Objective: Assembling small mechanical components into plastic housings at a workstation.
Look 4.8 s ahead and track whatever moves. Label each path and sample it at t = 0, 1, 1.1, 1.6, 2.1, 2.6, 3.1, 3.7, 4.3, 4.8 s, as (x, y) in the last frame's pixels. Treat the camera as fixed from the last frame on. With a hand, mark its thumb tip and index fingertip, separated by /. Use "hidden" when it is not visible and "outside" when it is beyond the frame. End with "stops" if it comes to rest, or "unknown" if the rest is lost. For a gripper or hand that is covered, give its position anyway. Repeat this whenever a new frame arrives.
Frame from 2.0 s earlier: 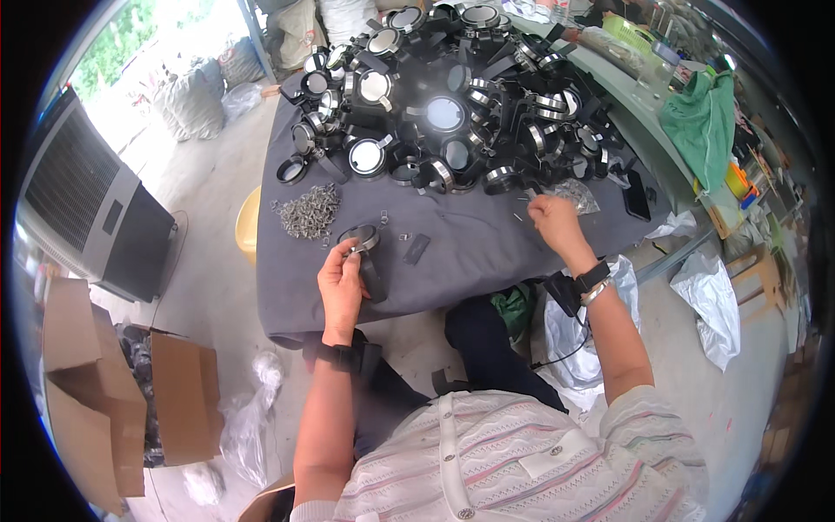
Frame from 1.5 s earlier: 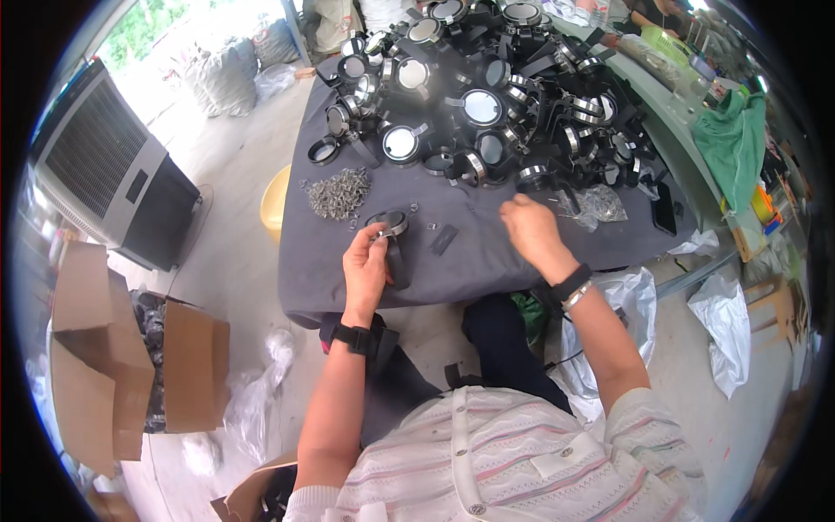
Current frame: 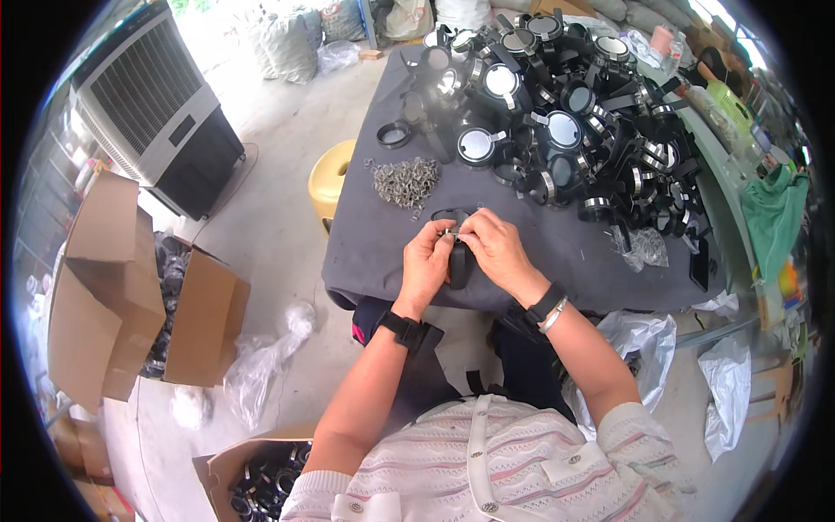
thin metal pin: hidden hidden hidden (567, 238) (505, 233) (456, 237) (460, 229) (457, 231) (451, 235) hidden
right hand: (464, 236)/(470, 231) (582, 249)/(584, 251) (581, 250)/(582, 251) (575, 253)/(573, 248) (511, 228)/(510, 227) (464, 236)/(463, 238) (471, 230)/(468, 231) (465, 230)/(464, 228) (455, 243)/(462, 226) (498, 261)/(492, 246)

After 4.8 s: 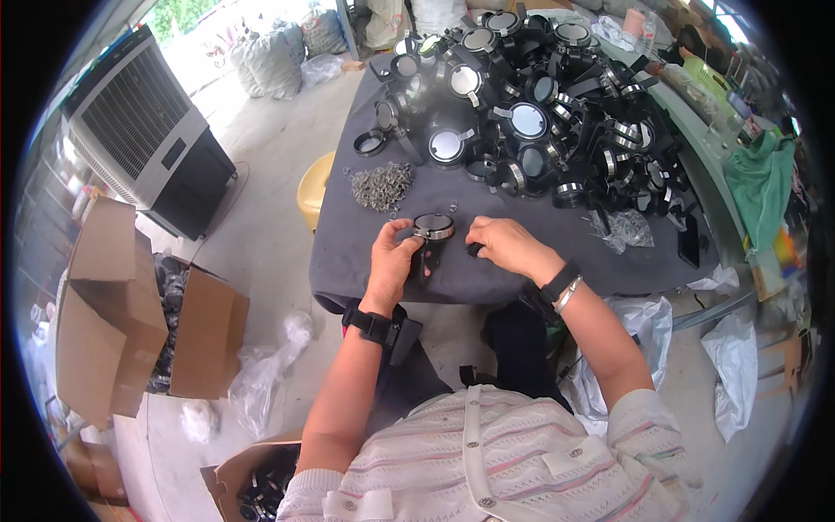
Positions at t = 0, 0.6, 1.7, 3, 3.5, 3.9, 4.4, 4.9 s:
black housing with steel rim and lid: (432, 234) (417, 230) (442, 234) (435, 236) (452, 159) hidden hidden hidden
flat black plastic piece: (475, 248) hidden (470, 238) (430, 220) (505, 241) (505, 242) (516, 233) (516, 229)
left hand: (420, 235)/(420, 228) (399, 224)/(398, 228) (423, 234)/(423, 232) (432, 234)/(420, 233) (432, 157)/(431, 166) (528, 68)/(505, 52) (223, 347)/(229, 340) (329, 468)/(329, 467)
right hand: (480, 255)/(473, 241) (465, 246)/(470, 245) (464, 249)/(465, 240) (427, 232)/(430, 223) (496, 241)/(505, 243) (498, 242)/(505, 243) (511, 236)/(515, 235) (526, 226)/(528, 223)

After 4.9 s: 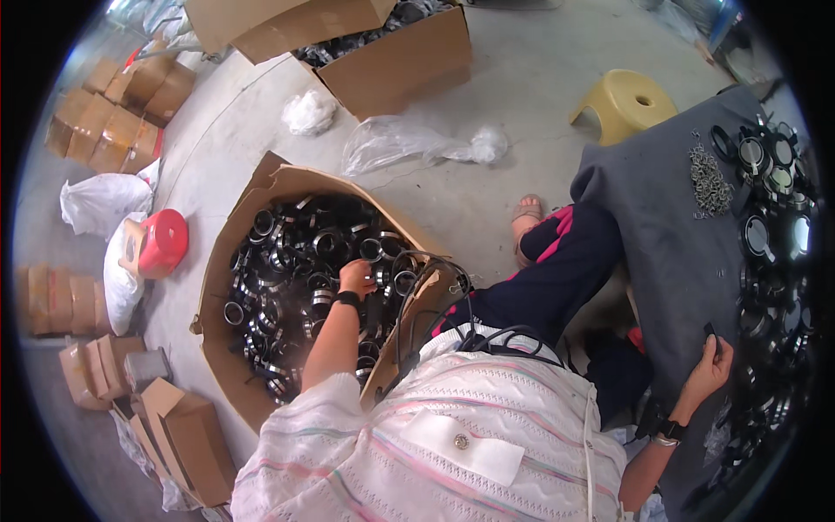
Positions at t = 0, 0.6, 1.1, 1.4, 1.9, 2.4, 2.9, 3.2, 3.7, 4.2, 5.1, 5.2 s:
black housing with steel rim: hidden hidden hidden hidden (696, 233) (705, 248) stops
left hand: (371, 260)/(371, 258) (418, 247)/(412, 243) (561, 197)/(554, 200) (591, 152)/(580, 168) (719, 186)/(698, 216) (700, 243)/(700, 218) (690, 255)/(702, 222) (691, 257)/(704, 225) (692, 265)/(707, 235) stops
right hand: (715, 342)/(716, 341) (706, 334)/(709, 340) (697, 320)/(700, 329) (704, 316)/(704, 325) (660, 276)/(650, 269) (668, 284)/(670, 294) (697, 336)/(702, 333) (709, 408)/(710, 406) (712, 387)/(713, 386) (720, 266)/(720, 272) (716, 267)/(717, 267) (713, 269)/(714, 269)

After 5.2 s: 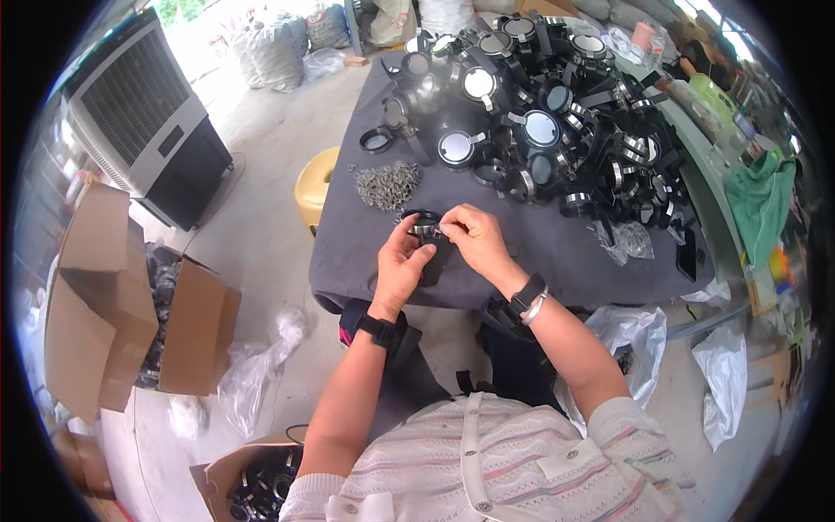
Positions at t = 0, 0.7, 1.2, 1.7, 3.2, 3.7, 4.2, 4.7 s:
black housing with steel rim: (423, 228) (419, 222) (414, 225) (399, 240) (399, 220) (403, 225) (413, 220) (417, 220)
left hand: (431, 247)/(419, 218) (420, 244)/(409, 215) (412, 241)/(400, 214) (407, 238)/(394, 212) (394, 230)/(380, 208) (403, 245)/(384, 220) (409, 243)/(395, 215) (420, 239)/(401, 213)
right hand: (446, 227)/(447, 225) (497, 254)/(501, 252) (609, 352)/(610, 356) (584, 374)/(585, 376) (568, 401)/(576, 393) (554, 399)/(562, 386) (546, 401)/(549, 394) (554, 375)/(555, 366)

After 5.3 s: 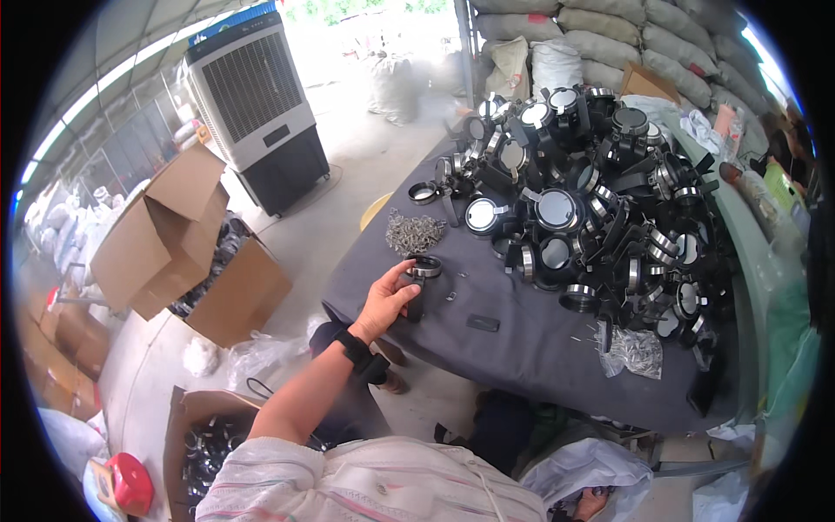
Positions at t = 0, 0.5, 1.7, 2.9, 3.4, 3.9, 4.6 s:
bunch of round metal lids: hidden (588, 500) (536, 325) stops
round metal lid with tab: hidden hidden (498, 309) (434, 262) (423, 274) stops
left hand: (419, 289)/(416, 262) (417, 290)/(418, 264) (423, 297)/(423, 269) (423, 301)/(416, 260) (427, 302)/(426, 267) (429, 302)/(431, 277) (425, 299)/(430, 280)
right hand: (583, 489)/(590, 483) (615, 499)/(628, 492) (475, 330)/(483, 326) (446, 274)/(447, 271) (434, 288)/(429, 280) (432, 292)/(430, 287) (453, 277)/(454, 277)

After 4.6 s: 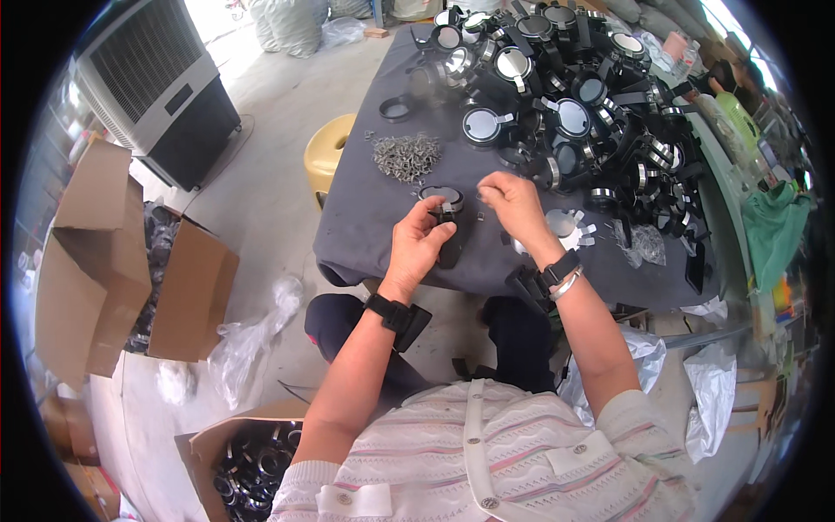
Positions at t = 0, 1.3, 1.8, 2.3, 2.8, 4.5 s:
thin metal pin: hidden hidden hidden hidden (606, 223) (448, 214)
left hand: (450, 227)/(446, 204) (438, 213)/(444, 204) (434, 216)/(436, 203) (434, 213)/(438, 202) (442, 215)/(446, 204) (433, 216)/(437, 206)
right hand: (478, 196)/(476, 195) (454, 215)/(458, 211) (446, 210)/(446, 211) (604, 232)/(603, 232) (609, 234)/(609, 232) (456, 216)/(456, 221)

